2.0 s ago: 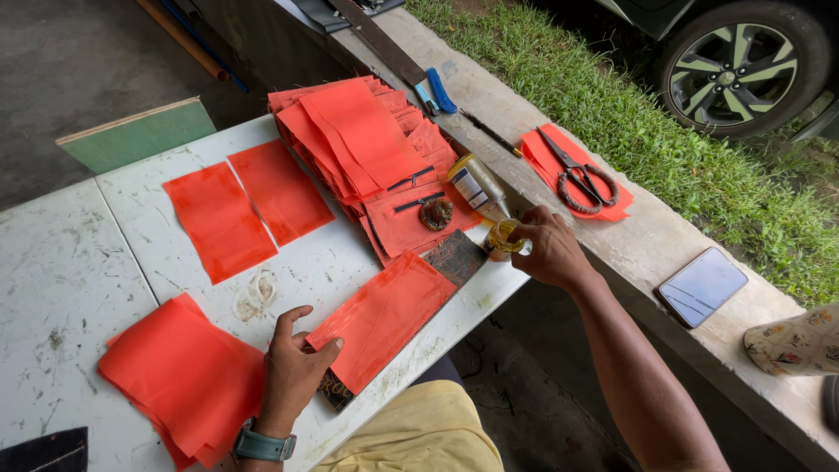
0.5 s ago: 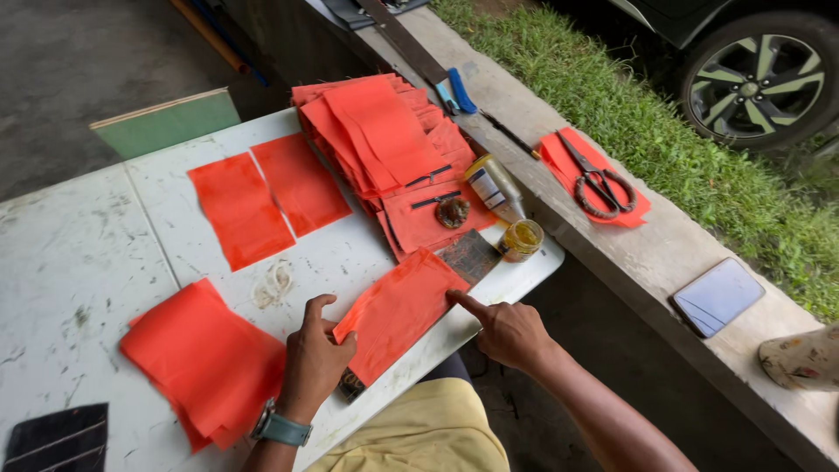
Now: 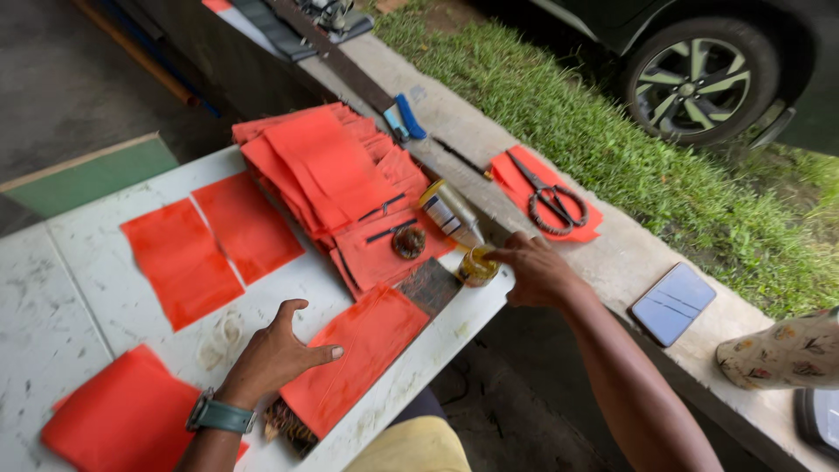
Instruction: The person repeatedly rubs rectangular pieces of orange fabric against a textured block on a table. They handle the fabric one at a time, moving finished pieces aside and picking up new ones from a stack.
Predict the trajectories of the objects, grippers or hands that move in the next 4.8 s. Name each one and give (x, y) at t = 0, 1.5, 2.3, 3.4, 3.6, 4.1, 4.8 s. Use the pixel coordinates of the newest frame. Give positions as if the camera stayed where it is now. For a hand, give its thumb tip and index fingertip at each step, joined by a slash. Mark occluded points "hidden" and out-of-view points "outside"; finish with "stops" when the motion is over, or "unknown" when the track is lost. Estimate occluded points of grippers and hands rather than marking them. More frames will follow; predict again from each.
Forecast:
orange fabric rectangle: (354, 357) (388, 328) (352, 295) (353, 294) (360, 298) (245, 300) (118, 275)
left hand: (338, 353)/(300, 301) (356, 280)/(319, 257) (318, 259)/(278, 248) (323, 264)/(285, 245) (339, 264)/(299, 239) (211, 292)/(146, 265) (97, 245)/(36, 206)
right hand: (517, 299)/(486, 258) (504, 292)/(437, 280) (443, 410)/(406, 333) (437, 382)/(404, 328) (417, 405)/(380, 367) (446, 334)/(425, 264) (442, 339)/(427, 270)

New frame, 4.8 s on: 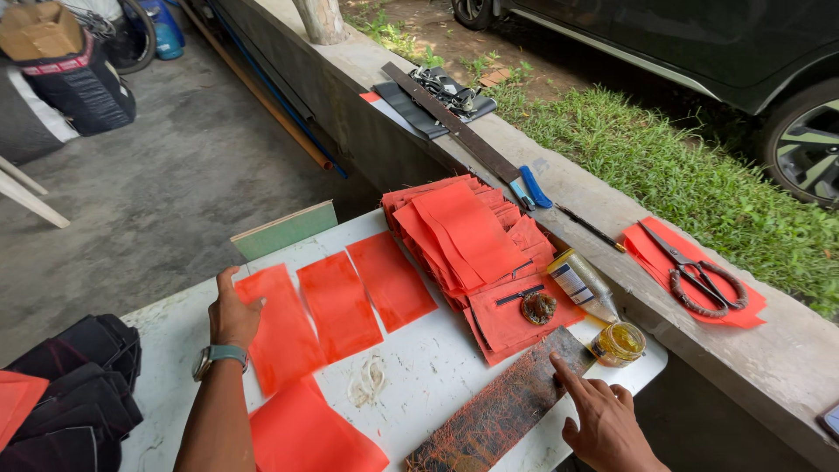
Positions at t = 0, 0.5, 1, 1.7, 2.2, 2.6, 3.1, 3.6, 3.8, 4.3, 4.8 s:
orange fabric rectangle: (281, 328) (269, 319) (269, 337) (274, 330) (273, 344) stops
orange fabric rectangle: (312, 433) (312, 433) (312, 433) (312, 433) (312, 433) outside outside (362, 470) (427, 423) (507, 410) (508, 406)
left hand: (266, 300)/(233, 266) (251, 294)/(209, 263) (244, 309)/(204, 273) (272, 308)/(221, 269) (263, 304)/(216, 273) (286, 434)/(275, 434) outside outside/(356, 430) outside/(385, 425) (458, 438)/(417, 393) (481, 442)/(467, 413)
right hand: (573, 431)/(556, 351) (565, 429)/(554, 353) (562, 427)/(555, 352) (565, 427)/(557, 354) (567, 430)/(559, 358) (566, 419)/(570, 351) outside/(425, 364) (384, 448)/(403, 329) (472, 387)/(511, 285) (561, 377)/(585, 319) (651, 383)/(627, 328)

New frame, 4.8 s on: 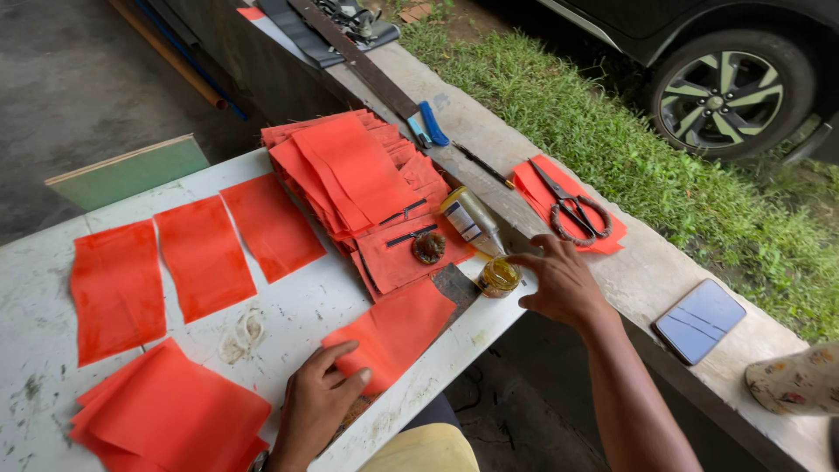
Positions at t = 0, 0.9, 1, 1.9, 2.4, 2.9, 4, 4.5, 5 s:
orange fabric rectangle: (391, 334) (380, 347) (380, 349) (386, 343) (383, 353) (387, 349) (396, 349) (401, 345) (402, 345)
left hand: (366, 370)/(356, 345) (342, 401)/(327, 362) (344, 403)/(328, 362) (341, 395)/(320, 349) (343, 402)/(322, 346) (345, 400)/(323, 343) (356, 376)/(367, 335) stops
right hand: (524, 305)/(507, 257) (555, 376)/(530, 284) (523, 418)/(480, 317) outside/(357, 410) (459, 391)/(439, 321) (477, 379)/(440, 334) (566, 370)/(532, 294) (472, 396)/(446, 327) (445, 435)/(410, 351)

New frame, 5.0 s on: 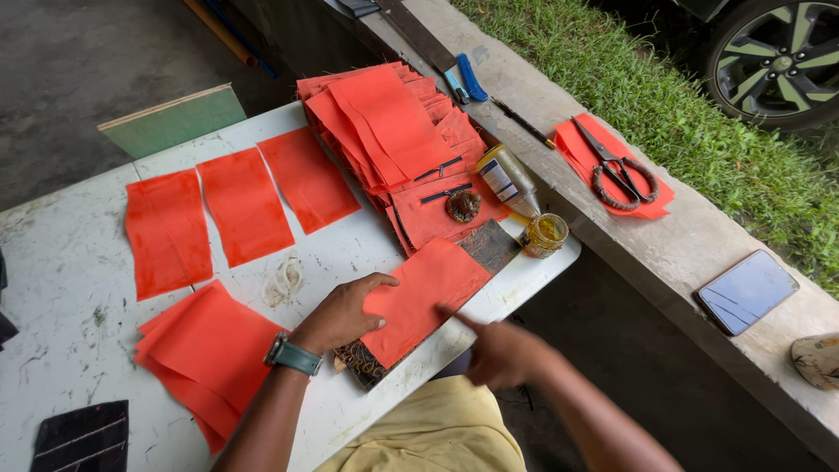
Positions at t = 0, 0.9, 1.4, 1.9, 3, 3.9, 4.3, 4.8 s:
orange fabric rectangle: (422, 299) (419, 301) (442, 294) (504, 306) (410, 261) (415, 258) (424, 257) (478, 242)
left hand: (381, 323)/(393, 282) (389, 311)/(405, 272) (439, 272)/(462, 262) (475, 345)/(500, 311) (385, 242)/(368, 209) (376, 220)/(368, 196) (373, 226)/(387, 228) (465, 239)/(490, 230)
right hand: (465, 383)/(433, 303) (542, 278)/(537, 226) (571, 261)/(546, 244) (591, 269)/(576, 228) (471, 354)/(453, 287) (476, 357)/(433, 313) (476, 356)/(448, 315) (566, 263)/(544, 240)

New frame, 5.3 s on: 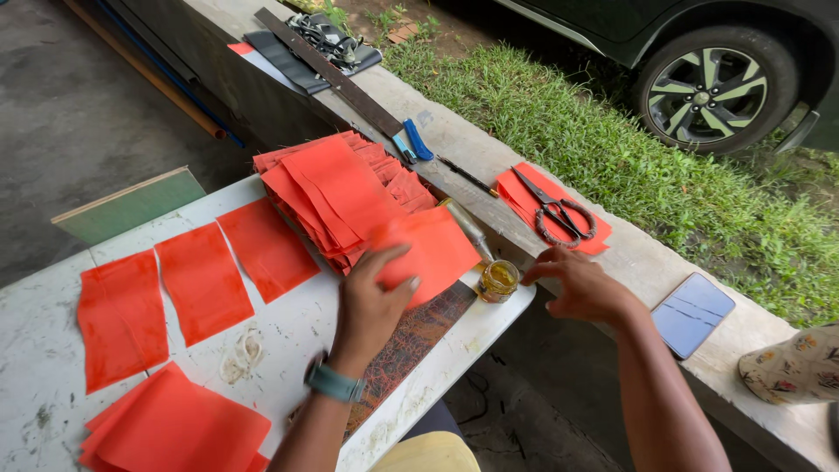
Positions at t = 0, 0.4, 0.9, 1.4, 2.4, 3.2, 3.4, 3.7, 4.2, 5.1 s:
orange fabric rectangle: (426, 256) (367, 342) (349, 375) (354, 371) (350, 375) (349, 374) (345, 377) (350, 374) stops
left hand: (412, 280)/(403, 249) (353, 386)/(329, 359) (338, 434)/(313, 405) (329, 417)/(293, 385) (322, 420)/(282, 383) (320, 404)/(270, 368) (311, 409)/(268, 367) (310, 411)/(274, 365) stops
right hand: (560, 309)/(526, 284) (501, 394)/(469, 308) (442, 396)/(417, 332) outside/(346, 449) (427, 404)/(383, 363) (539, 301)/(503, 282) (545, 330)/(510, 301) (453, 402)/(416, 339) outside/(339, 412) outside/(352, 445)

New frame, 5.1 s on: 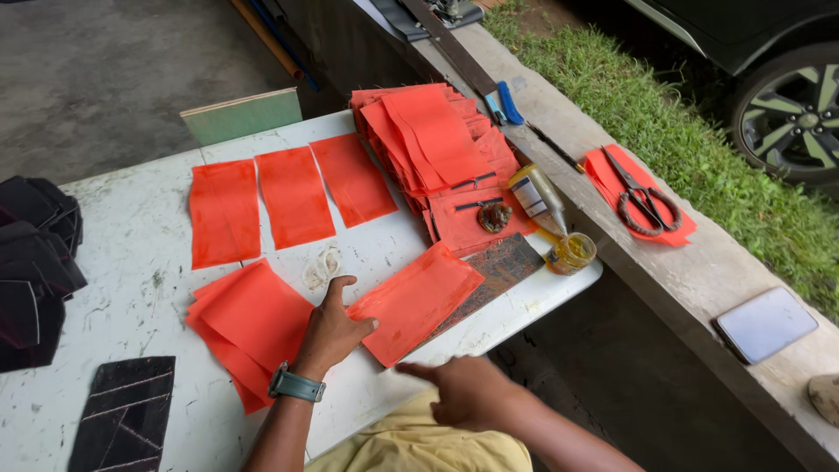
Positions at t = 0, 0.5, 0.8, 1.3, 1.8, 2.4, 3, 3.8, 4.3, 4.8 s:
orange fabric rectangle: (414, 302) (410, 303) (409, 304) (410, 302) (406, 303) (408, 301) (413, 297) (410, 298) (407, 302) (435, 295)
small glass jar of yellow glue: (570, 253) (564, 252) (563, 252) (555, 239) (556, 244) stops
left hand: (372, 322)/(347, 281) (373, 321)/(346, 277) (373, 323)/(346, 279) (374, 321)/(349, 280) (372, 323)/(347, 278) (373, 323)/(348, 277) (375, 315)/(350, 271) (369, 317)/(353, 276) (420, 276)/(403, 225) (456, 269)/(466, 232)
right hand: (446, 402)/(403, 362) (580, 273)/(576, 253) (578, 273)/(573, 255) (554, 259)/(564, 241) (585, 268)/(560, 248) (515, 343)/(485, 278) (434, 399)/(392, 336) (433, 391)/(390, 356) (587, 276)/(570, 234) (588, 271)/(556, 245)

